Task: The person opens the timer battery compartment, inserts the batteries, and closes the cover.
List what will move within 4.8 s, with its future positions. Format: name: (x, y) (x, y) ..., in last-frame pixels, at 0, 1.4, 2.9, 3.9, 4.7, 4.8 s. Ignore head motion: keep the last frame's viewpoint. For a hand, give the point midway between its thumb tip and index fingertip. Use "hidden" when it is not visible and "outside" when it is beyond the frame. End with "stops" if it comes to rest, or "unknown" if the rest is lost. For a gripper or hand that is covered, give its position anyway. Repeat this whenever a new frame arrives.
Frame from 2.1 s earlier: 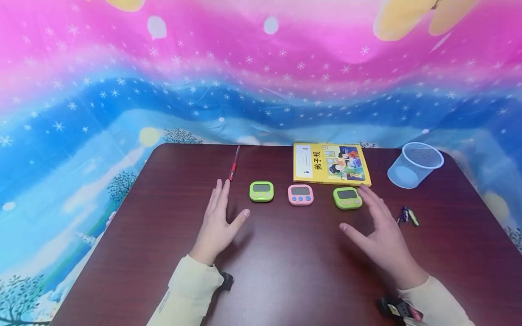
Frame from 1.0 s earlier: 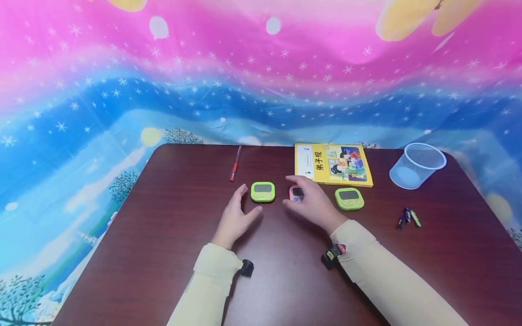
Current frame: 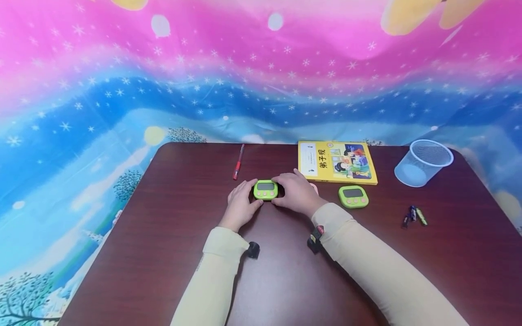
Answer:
green digital timer: (265, 189) (288, 199) (305, 214) (306, 213) (307, 215) (312, 217)
left hand: (262, 190) (282, 200) (296, 213) (298, 211) (308, 217) (311, 219)
right hand: (274, 191) (298, 201) (317, 219) (320, 216) (320, 209) (320, 206)

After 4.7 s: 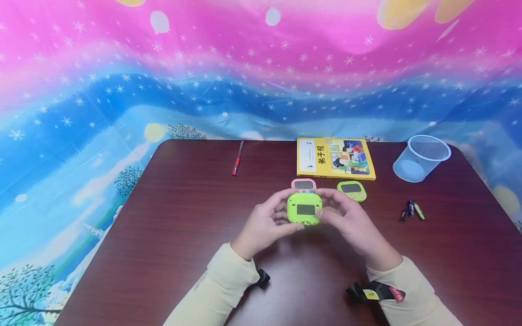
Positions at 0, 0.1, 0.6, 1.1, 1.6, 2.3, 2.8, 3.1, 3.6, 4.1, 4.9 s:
green digital timer: (304, 208) (308, 210) (316, 218) (318, 220) (312, 214) (302, 204) (299, 200) stops
green battery cover: (305, 198) (309, 200) (317, 206) (319, 206) (326, 197) (332, 203) (325, 220) (330, 226) (338, 230) (336, 232) (337, 235)
left hand: (305, 211) (308, 213) (318, 220) (317, 221) (313, 215) (302, 206) (299, 203) stops
right hand: (317, 204) (318, 200) (318, 205) (318, 205) (327, 200) (336, 204) (330, 225) (335, 230) (343, 234) (343, 236) (366, 227)

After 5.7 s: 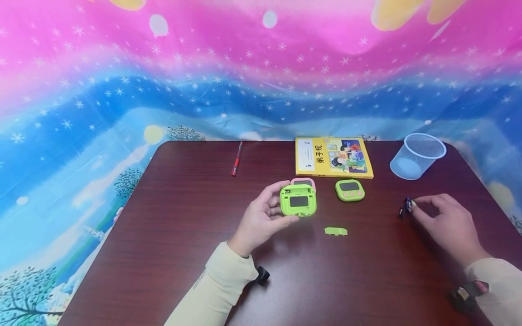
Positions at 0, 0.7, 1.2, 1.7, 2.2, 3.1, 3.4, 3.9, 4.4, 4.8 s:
green and gold battery: (417, 206) (416, 206) (423, 203) (422, 207) (398, 197) (335, 181) (328, 180) (317, 185) (305, 194) (303, 193)
right hand: (417, 207) (422, 212) (429, 208) (426, 204) (407, 202) (346, 183) (336, 183) (324, 188) (317, 198) (319, 190)

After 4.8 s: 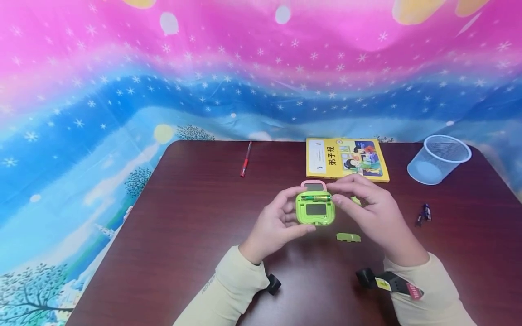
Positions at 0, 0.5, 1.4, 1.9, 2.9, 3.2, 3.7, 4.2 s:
green battery cover: (348, 237) (348, 237) (348, 237) (348, 237) (347, 237) (346, 230) (347, 209) (350, 202)
right hand: (332, 195) (333, 199) (333, 200) (348, 223) (356, 240) (356, 233) (359, 212) (362, 204)

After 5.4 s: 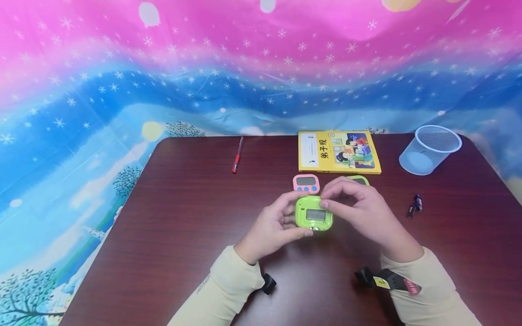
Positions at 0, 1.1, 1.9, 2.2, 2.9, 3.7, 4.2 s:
green digital timer: (314, 214) (310, 214) (307, 217) (307, 215) (301, 210) (308, 213) (311, 222)
green battery cover: (315, 202) (309, 203) (306, 206) (307, 205) (301, 200) (308, 209) hidden
left hand: (315, 215) (310, 204) (310, 205) (309, 203) (303, 198) (313, 211) (319, 225)
right hand: (324, 202) (317, 205) (314, 204) (316, 200) (309, 203) (319, 210) (321, 220)

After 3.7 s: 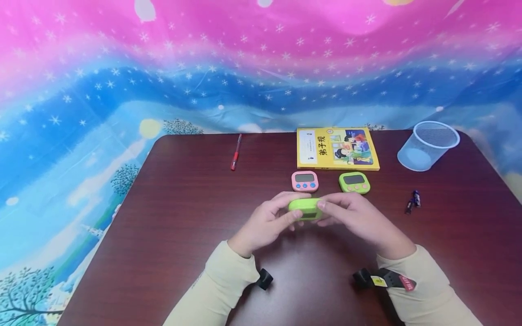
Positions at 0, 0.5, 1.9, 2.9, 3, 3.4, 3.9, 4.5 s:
green digital timer: (307, 210) (309, 218) (305, 203) (298, 183) (294, 178) (277, 167) (263, 174) (261, 180)
left hand: (311, 207) (317, 222) (304, 205) (298, 212) (298, 217) (296, 222) (292, 227) (292, 226)
right hand: (317, 207) (319, 217) (311, 204) (304, 185) (300, 180) (281, 169) (269, 174) (267, 180)

